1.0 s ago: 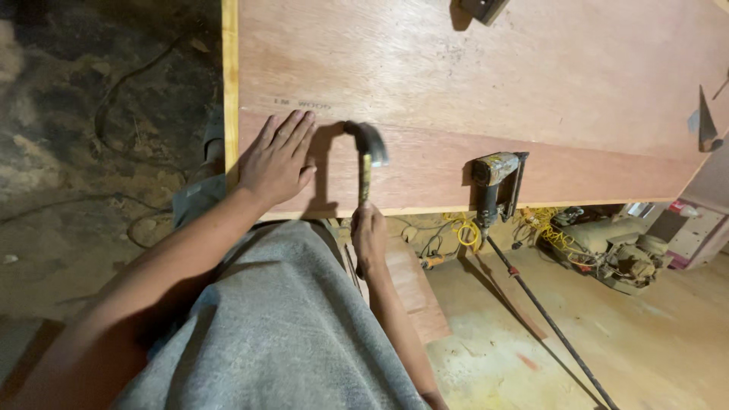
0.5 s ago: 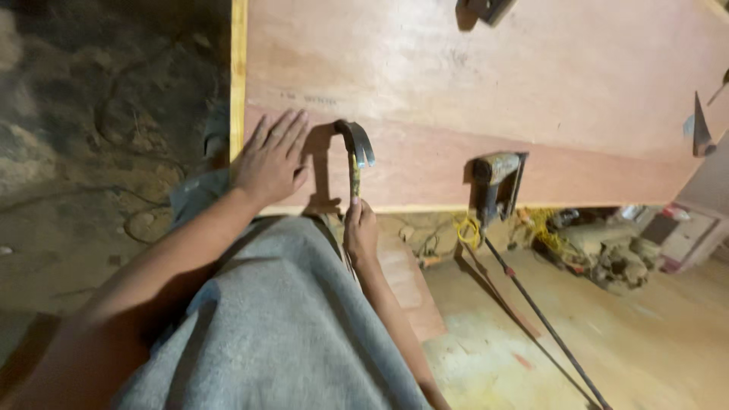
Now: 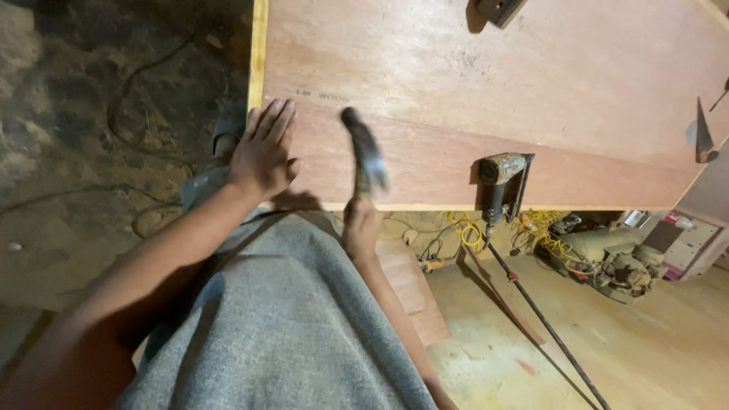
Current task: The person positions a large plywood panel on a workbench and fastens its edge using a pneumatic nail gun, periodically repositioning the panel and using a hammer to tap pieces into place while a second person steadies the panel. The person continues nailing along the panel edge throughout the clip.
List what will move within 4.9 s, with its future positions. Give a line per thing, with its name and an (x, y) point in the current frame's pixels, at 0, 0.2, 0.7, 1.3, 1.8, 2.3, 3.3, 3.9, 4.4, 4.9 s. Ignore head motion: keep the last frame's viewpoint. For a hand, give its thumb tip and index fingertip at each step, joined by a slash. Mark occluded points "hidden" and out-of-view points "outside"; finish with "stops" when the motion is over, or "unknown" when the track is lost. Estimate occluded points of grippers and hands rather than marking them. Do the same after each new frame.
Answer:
claw hammer with black and yellow handle: (363, 180) (345, 168) (398, 186) (348, 179) (335, 166) (480, 123) (515, 80) stops
pneumatic nail gun: (502, 182) (502, 182) (502, 182) (502, 182) (502, 182) (502, 182) (381, 174) (353, 153) (409, 192) (455, 209)
left hand: (297, 163)/(291, 112) (299, 163)/(292, 111) (297, 164)/(292, 115) (273, 111)/(240, 80) (284, 100)/(261, 90) (270, 98)/(253, 88) (347, 149)/(359, 148) (326, 124)/(340, 110) (341, 213)/(330, 214) (379, 213)/(368, 187)
right hand: (360, 195)/(348, 214) (350, 187)/(343, 207) (380, 197)/(366, 213) (352, 195)/(339, 217) (342, 181)/(336, 202) (460, 148)/(465, 139) (380, 199)/(392, 163) (352, 189)/(365, 144) (409, 215)/(407, 208) (446, 219)/(445, 216)

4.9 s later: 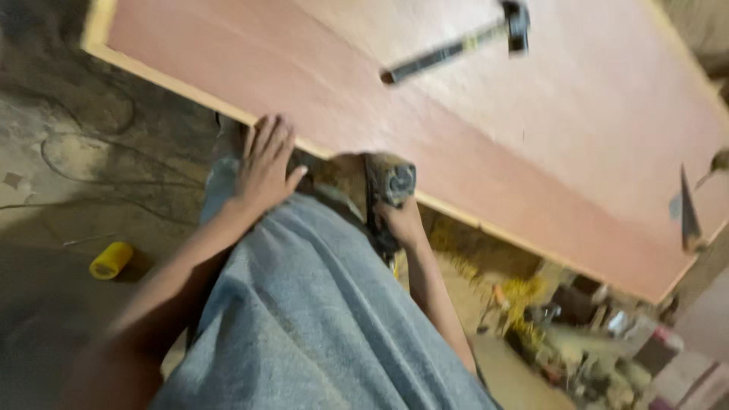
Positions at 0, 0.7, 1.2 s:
pneumatic nail gun: (390, 194) (367, 188) (331, 132)
left hand: (299, 170)/(290, 130) (307, 148)/(282, 102) (231, 63)/(191, 53)
right hand: (377, 204)/(378, 201) (365, 201)/(365, 195) (336, 158)/(329, 141)

